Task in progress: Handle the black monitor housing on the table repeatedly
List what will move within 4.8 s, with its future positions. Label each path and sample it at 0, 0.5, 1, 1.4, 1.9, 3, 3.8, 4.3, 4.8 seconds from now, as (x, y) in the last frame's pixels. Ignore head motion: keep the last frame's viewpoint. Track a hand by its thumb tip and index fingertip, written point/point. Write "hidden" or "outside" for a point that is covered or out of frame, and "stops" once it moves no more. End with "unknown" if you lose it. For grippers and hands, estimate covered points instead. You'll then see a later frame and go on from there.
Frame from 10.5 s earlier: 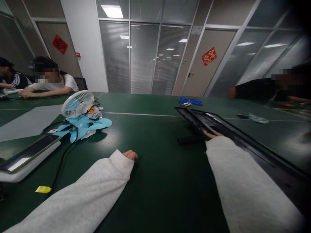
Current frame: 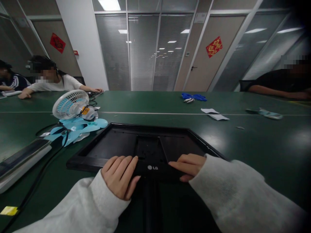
left hand: (138, 175)/(139, 159) (130, 174)/(139, 169) (131, 178)/(143, 172) (132, 181)/(144, 172) (132, 180)/(144, 172) (131, 179)/(144, 172) (131, 180)/(144, 173) (132, 179)/(144, 173) (131, 178)/(142, 169)

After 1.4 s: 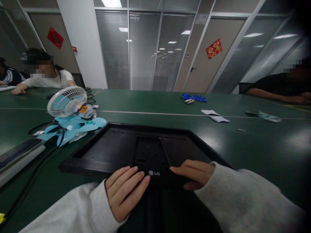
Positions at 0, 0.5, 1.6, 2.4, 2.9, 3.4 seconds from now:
right hand: (181, 181)/(169, 169) (182, 183)/(169, 169) (189, 180)/(169, 168) (189, 180)/(169, 169) (187, 180)/(169, 169) (192, 175)/(170, 164)

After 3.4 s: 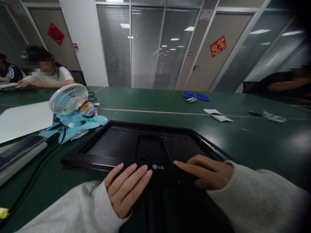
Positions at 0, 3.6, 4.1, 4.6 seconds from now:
black LG monitor bezel frame: (156, 166) (156, 170) (156, 170) (155, 172)
right hand: (196, 175)/(173, 163) (142, 127)/(142, 125) (153, 123)/(156, 121) (158, 179)/(153, 154)

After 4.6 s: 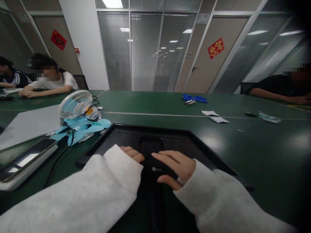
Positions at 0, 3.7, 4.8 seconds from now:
black monitor back housing with stand: (153, 147) (234, 140) (152, 140)
black LG monitor bezel frame: (155, 168) (235, 136) (155, 151)
right hand: (158, 173)/(154, 154) (213, 143)/(217, 136) (165, 178)/(155, 164)

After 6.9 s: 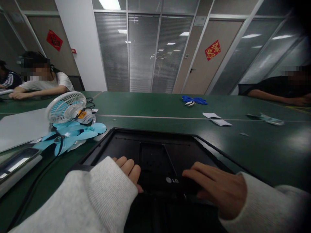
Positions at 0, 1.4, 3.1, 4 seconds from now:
black LG monitor bezel frame: (171, 180) (173, 168) (164, 175) (162, 187)
left hand: (145, 184)/(132, 171) (132, 160)/(140, 157) unknown
right hand: (206, 180)/(184, 175) (206, 173)/(183, 161) (193, 179)/(173, 168) (191, 195)/(169, 179)

